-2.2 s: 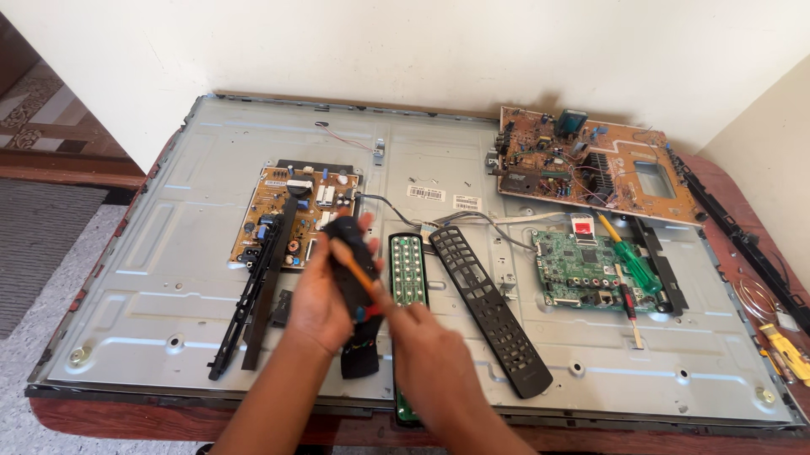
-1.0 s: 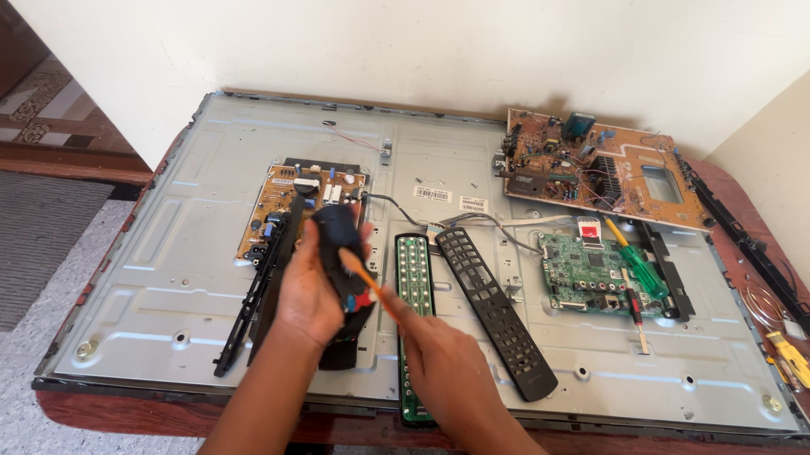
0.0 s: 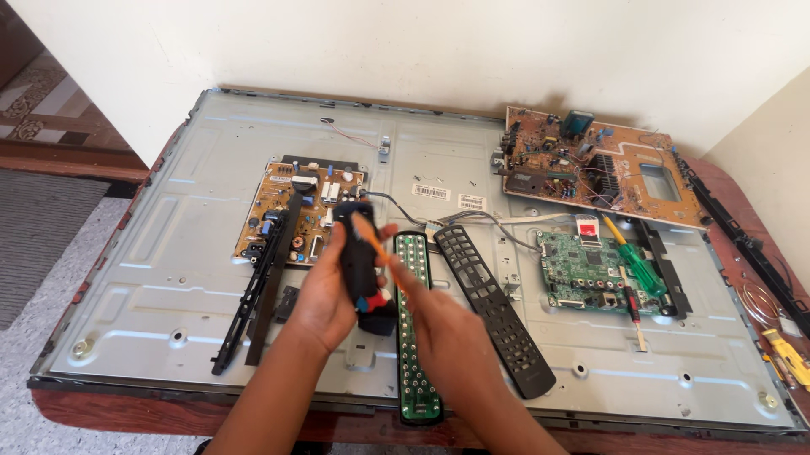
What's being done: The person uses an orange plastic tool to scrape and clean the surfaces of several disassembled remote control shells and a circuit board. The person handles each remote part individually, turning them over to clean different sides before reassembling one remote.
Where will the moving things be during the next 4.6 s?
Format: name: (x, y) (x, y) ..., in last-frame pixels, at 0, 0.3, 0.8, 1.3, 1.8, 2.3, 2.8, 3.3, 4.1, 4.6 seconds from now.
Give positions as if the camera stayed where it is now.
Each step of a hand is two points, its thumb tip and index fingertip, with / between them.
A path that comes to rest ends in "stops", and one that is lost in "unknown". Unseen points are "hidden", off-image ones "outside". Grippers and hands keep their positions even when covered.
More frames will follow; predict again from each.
orange toothbrush: (385, 257) (369, 291) (396, 262) (385, 273) (376, 278) (382, 274) (407, 247) (375, 276) (368, 299) (390, 268)
black rubber remote keypad: (363, 272) (345, 261) (370, 262) (367, 254) (330, 253) (350, 231) (388, 272) (363, 251) (347, 241) (368, 253)
left hand: (333, 221)/(372, 216) (301, 219)/(350, 208) (353, 229)/(371, 205) (362, 238)/(369, 214) (306, 221)/(329, 201) (331, 222)/(353, 201) (370, 236)/(395, 217) (351, 234)/(379, 207) (318, 227)/(352, 209) (356, 235)/(389, 218)
right hand: (413, 309)/(397, 256) (401, 343)/(381, 287) (416, 312)/(406, 253) (400, 313)/(393, 258) (395, 331)/(382, 273) (401, 328)/(392, 270) (423, 303)/(417, 245) (394, 332)/(383, 274) (391, 353)/(376, 295) (405, 313)/(398, 258)

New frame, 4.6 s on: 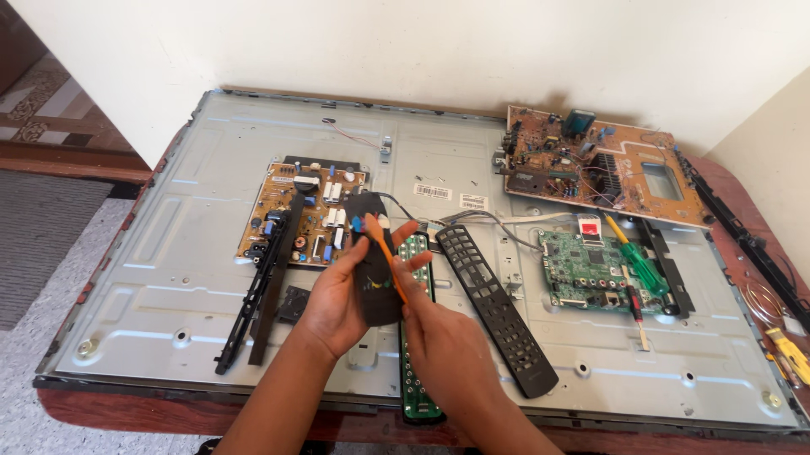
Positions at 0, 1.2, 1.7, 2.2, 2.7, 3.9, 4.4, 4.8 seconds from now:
orange toothbrush: (392, 268) (382, 272) (400, 269) (374, 290) (368, 278) (363, 307) (366, 281) (361, 288)
black rubber remote keypad: (371, 253) (372, 248) (356, 242) (345, 237) (347, 233) (327, 230) (345, 230) (315, 221)
left hand: (359, 235)/(391, 218) (338, 233)/(390, 230) (319, 223)/(367, 204) (321, 224)/(366, 207) (323, 228)/(368, 210) (305, 225)/(335, 208) (331, 232)/(360, 211) (295, 215)/(326, 197)
right hand: (408, 313)/(400, 258) (406, 325)/(393, 272) (422, 319)/(406, 260) (402, 349)/(385, 288) (393, 329)/(378, 277) (390, 369)/(373, 303) (385, 337)/(376, 279) (390, 354)/(371, 289)

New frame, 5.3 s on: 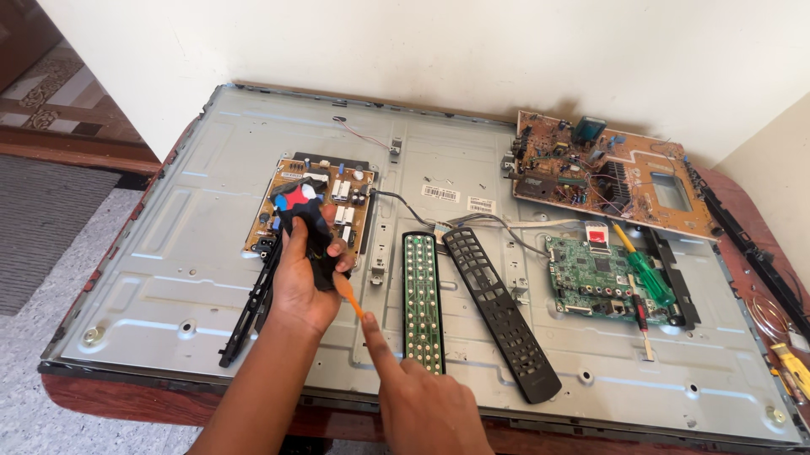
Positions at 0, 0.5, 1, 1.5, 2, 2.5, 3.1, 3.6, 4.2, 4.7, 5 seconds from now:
orange toothbrush: (362, 315) (405, 266) (449, 244) (462, 305) (488, 285) (498, 277) (509, 273) (456, 254) (429, 247) (428, 256) (391, 281)
black rubber remote keypad: (308, 219) (329, 223) (284, 218) (319, 237) (334, 254) (355, 256) (358, 272) (350, 283) stops
black remote faceplate with button holes: (501, 315) (501, 315) (501, 315) (491, 298) (492, 305) (489, 304) (499, 306) (436, 253) (368, 262) (380, 263) (353, 254)
left hand: (293, 217)/(311, 207) (319, 222)/(327, 203) (313, 218)/(304, 198) (366, 260)/(362, 220) (367, 265)/(361, 276) (362, 277)/(326, 268) (351, 306)/(334, 266) (423, 265)/(426, 248) (332, 225)/(383, 223) (349, 223)/(401, 242) (313, 218)/(363, 224)
right hand: (391, 387)/(373, 315) (416, 311)/(413, 256) (448, 307)/(450, 268) (454, 358)/(464, 321) (512, 330)/(498, 305) (481, 341)/(495, 306) (493, 318)/(501, 289) (429, 304)/(442, 260) (455, 293)/(439, 240) (462, 293)/(438, 251) (440, 322)/(401, 276)

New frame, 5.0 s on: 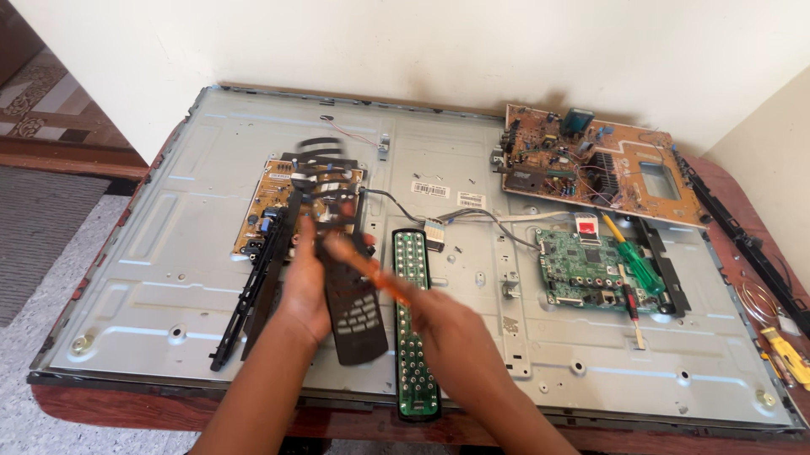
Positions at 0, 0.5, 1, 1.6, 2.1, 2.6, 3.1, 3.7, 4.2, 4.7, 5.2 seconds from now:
orange toothbrush: (381, 279) (383, 265) (462, 235) (393, 260) (449, 235) (454, 226) (436, 225) (454, 217) (430, 233) (407, 264) (424, 278)
black remote faceplate with button holes: (340, 253) (361, 260) (395, 283) (370, 260) (384, 271) (394, 278) (385, 269) (395, 278) (378, 257) (370, 258) (365, 252)
left hand: (301, 218)/(352, 223) (329, 221)/(382, 222) (377, 238)/(427, 255) (337, 222)/(390, 221) (358, 228)/(411, 239) (370, 238)/(419, 253) (358, 228)/(408, 246) (370, 235)/(421, 252) (350, 223)/(403, 228) (340, 222)/(392, 245) (329, 220)/(385, 216)
right hand: (431, 318)/(391, 274) (423, 313)/(393, 264) (479, 271)/(459, 231) (433, 299)/(403, 254) (475, 275)/(466, 271) (480, 273)/(466, 230) (466, 272)/(448, 222) (477, 265)/(463, 219) (457, 281)/(440, 233) (445, 294)/(418, 261) (465, 304)/(441, 277)

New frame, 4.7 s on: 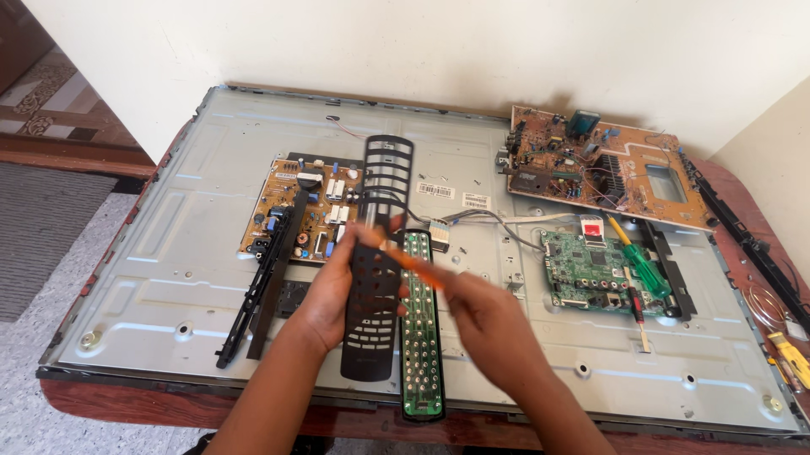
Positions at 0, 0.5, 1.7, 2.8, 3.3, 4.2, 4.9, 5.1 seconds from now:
orange toothbrush: (414, 264) (430, 278) (419, 270) (412, 296) (408, 301) (406, 301) (409, 295) (409, 315)
black remote faceplate with button holes: (377, 258) (372, 252) (372, 252) (361, 241) (349, 240) stops
left hand: (348, 222)/(399, 245) (337, 220)/(392, 217) (341, 216)/(397, 213) (326, 211)/(378, 206) (310, 210)/(364, 212) stops
right hand: (452, 295)/(425, 262) (472, 304)/(448, 278) (463, 296)/(447, 288) (469, 318)/(432, 292) (465, 323)/(425, 297) (461, 319)/(421, 292) (463, 314)/(425, 287) (461, 327)/(420, 306)

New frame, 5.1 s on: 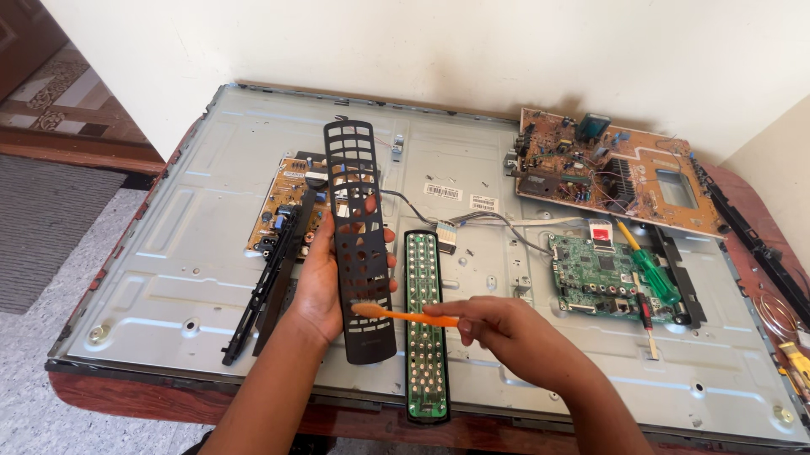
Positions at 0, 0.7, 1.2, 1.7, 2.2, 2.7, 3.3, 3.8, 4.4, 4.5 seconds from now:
orange toothbrush: (415, 317) (426, 331) (435, 347) (435, 349) (441, 329) (428, 274) (500, 227) (485, 225) (472, 228) (470, 230)
black remote faceplate with button holes: (359, 243) (351, 238) (347, 236) (353, 239) (357, 240) (366, 251) (496, 152) (472, 162) (451, 171) (450, 169)
left hand: (323, 211)/(374, 213) (315, 209)/(367, 206) (308, 207)/(359, 198) (315, 211)/(365, 204) (320, 213)/(368, 204) (323, 215)/(375, 208) (447, 297)/(452, 255) (450, 296)/(448, 246) (443, 282)/(441, 248) (441, 285)/(440, 250)
right hand: (467, 330)/(426, 308) (475, 334)/(437, 320) (485, 347)/(442, 331) (488, 349)/(445, 333) (500, 339)/(458, 317) (428, 327)/(420, 312) (465, 278)/(461, 268) (472, 271)/(460, 269) (463, 275)/(454, 268) (461, 277)/(453, 269)

